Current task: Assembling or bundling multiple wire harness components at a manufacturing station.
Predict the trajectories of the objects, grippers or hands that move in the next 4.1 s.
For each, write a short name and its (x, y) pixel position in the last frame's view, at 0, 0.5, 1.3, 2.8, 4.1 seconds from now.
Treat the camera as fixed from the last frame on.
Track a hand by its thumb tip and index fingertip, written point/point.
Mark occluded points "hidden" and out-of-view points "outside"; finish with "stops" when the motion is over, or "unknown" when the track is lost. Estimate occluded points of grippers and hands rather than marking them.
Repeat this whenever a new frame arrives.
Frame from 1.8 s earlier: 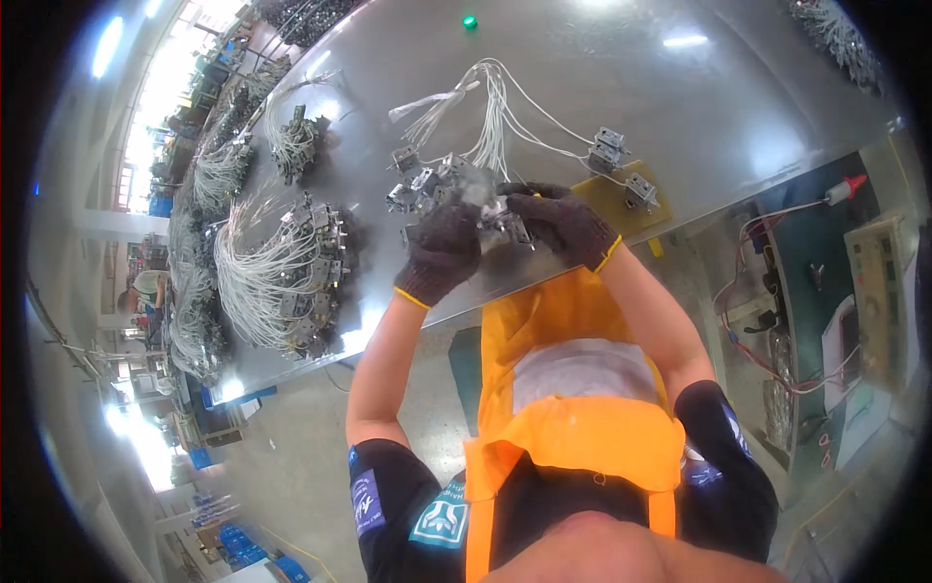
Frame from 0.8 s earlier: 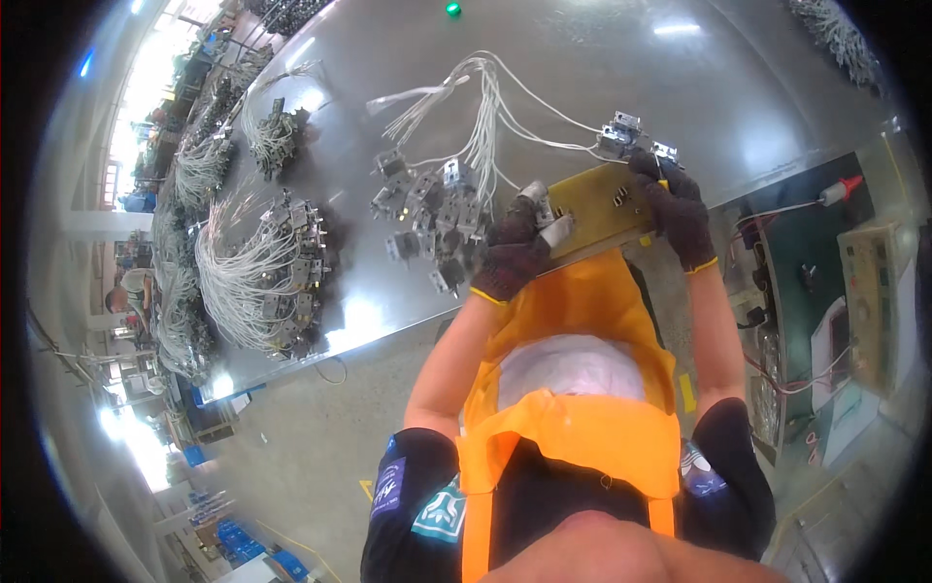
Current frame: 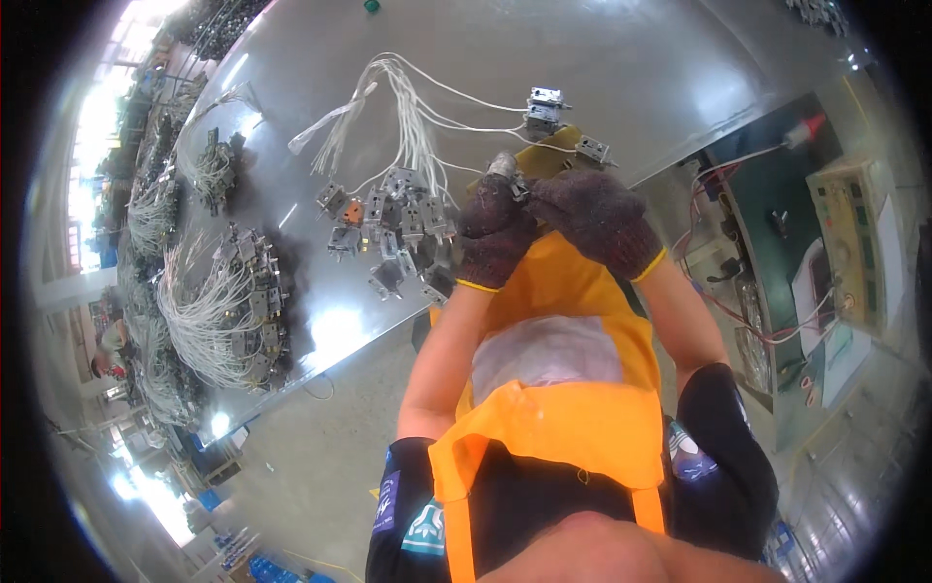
small yellow-handled screwdriver: hidden hidden (537, 152) hidden (570, 156)
left hand: (534, 194)/(514, 163) (540, 193)/(519, 161) (453, 194)/(445, 158) (550, 195)/(525, 163) (449, 225)/(437, 191)
right hand: (541, 210)/(536, 192) (550, 207)/(555, 202) (515, 164)/(524, 135) (547, 205)/(540, 185) (538, 161)/(546, 128)

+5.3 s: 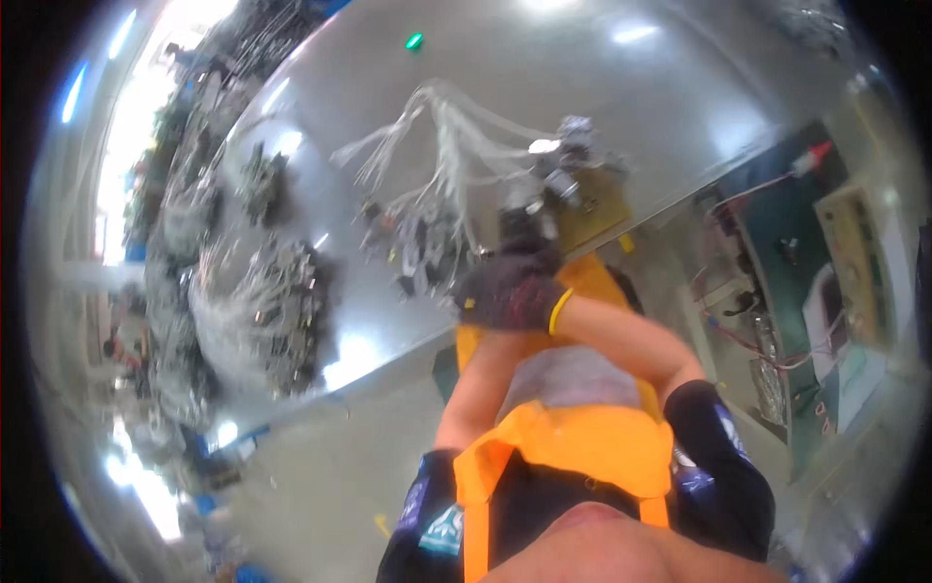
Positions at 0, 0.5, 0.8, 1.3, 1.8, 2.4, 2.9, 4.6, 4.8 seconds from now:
tied bundle of white wires with metal switches: (451, 182) (446, 186) (452, 188) (454, 182) (455, 185) (447, 182) (468, 169) (469, 158) (470, 153)
small yellow-handled screwdriver: hidden (578, 169) (594, 180) (560, 221) (555, 221) (550, 222) (577, 189) (576, 230) (549, 236)
left hand: (543, 236)/(527, 234) (517, 227)/(495, 198) (526, 231)/(499, 202) (559, 226)/(531, 191) (554, 221)/(547, 208) (490, 267)/(479, 237) (540, 224)/(513, 202) (544, 261)/(543, 228) (482, 265)/(479, 237)
right hand: (472, 315)/(473, 298) (557, 170)/(552, 162) (571, 188)/(568, 162) (560, 237)/(556, 218) (564, 236)/(565, 226) (523, 245)/(519, 224) (557, 196)/(557, 175) (555, 246)/(556, 235) (532, 255)/(527, 216)

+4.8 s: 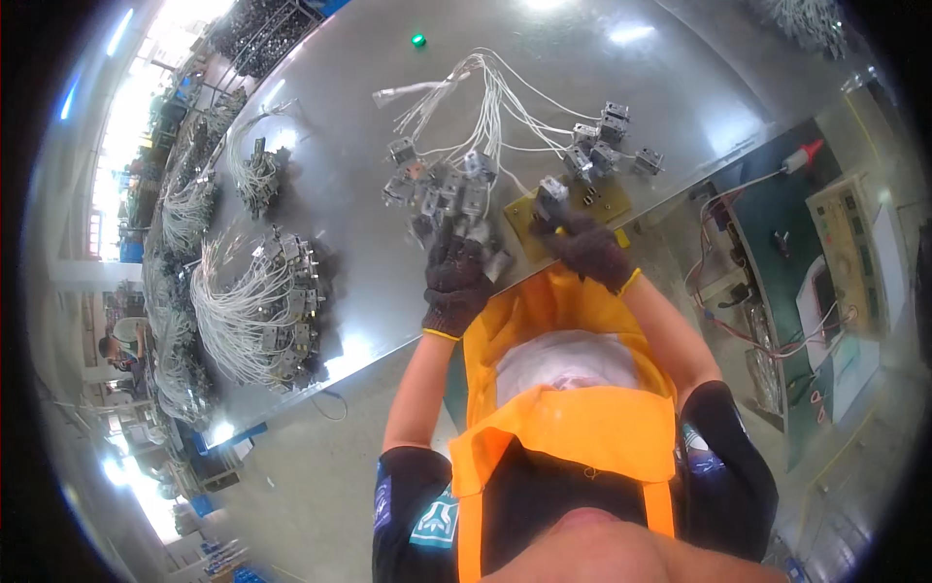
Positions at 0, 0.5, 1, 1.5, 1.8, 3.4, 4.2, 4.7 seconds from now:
tied bundle of white wires with metal switches: (486, 146) (479, 138) (488, 136) (480, 129) (460, 136) (465, 126) (476, 177) (495, 182)
small yellow-handled screwdriver: (559, 227) (555, 217) (586, 196) hidden hidden hidden hidden hidden
left hand: (494, 254)/(493, 226) (535, 247)/(507, 218) (545, 232)/(524, 198) (562, 222)/(537, 190) (533, 215)/(524, 201) (493, 111)/(472, 100) (534, 227)/(524, 201) (561, 220)/(537, 196)
right hand: (543, 245)/(538, 208) (544, 233)/(536, 199) (571, 207)/(563, 180) (570, 225)/(565, 210) (549, 235)/(553, 225) (484, 212)/(484, 173) (594, 196)/(582, 176) (601, 180)/(592, 156)

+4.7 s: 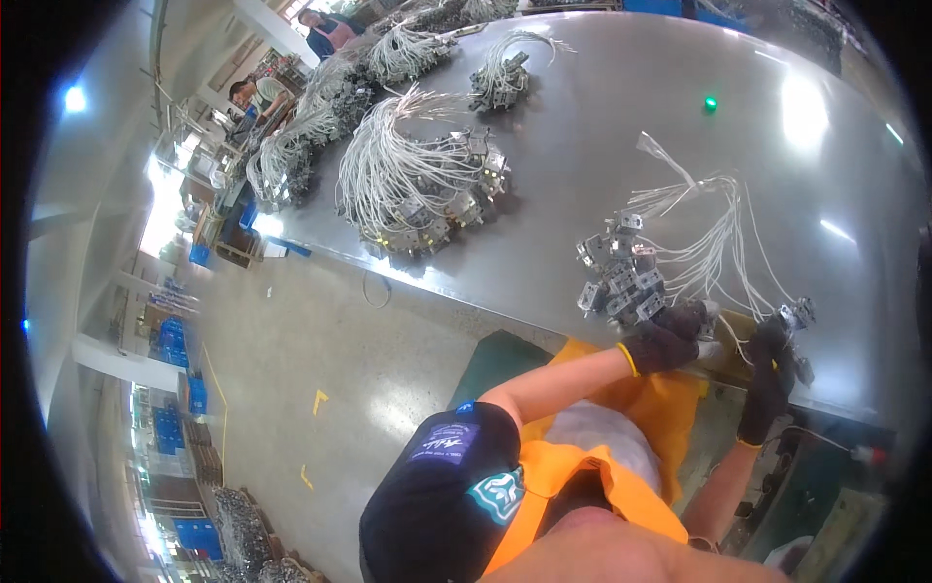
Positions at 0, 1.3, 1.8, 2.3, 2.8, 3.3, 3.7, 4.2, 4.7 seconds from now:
tied bundle of white wires with metal switches: (693, 274) (696, 275) (703, 275) (709, 270) stops
left hand: (708, 348)/(710, 314) (703, 351)/(714, 328) (699, 329)/(710, 311) (661, 331)/(682, 322) (670, 327)/(699, 316) (717, 351)/(729, 316) (716, 360)/(720, 311) (684, 321)/(688, 286) (686, 332)/(691, 297)
right hand: (758, 348)/(767, 326) (711, 363)/(714, 360) (673, 353)/(678, 338) (700, 345)/(718, 319) (723, 341)/(734, 317) (717, 331)/(732, 307) (715, 336)/(734, 309) (730, 336)/(734, 321) (737, 335)/(739, 322)

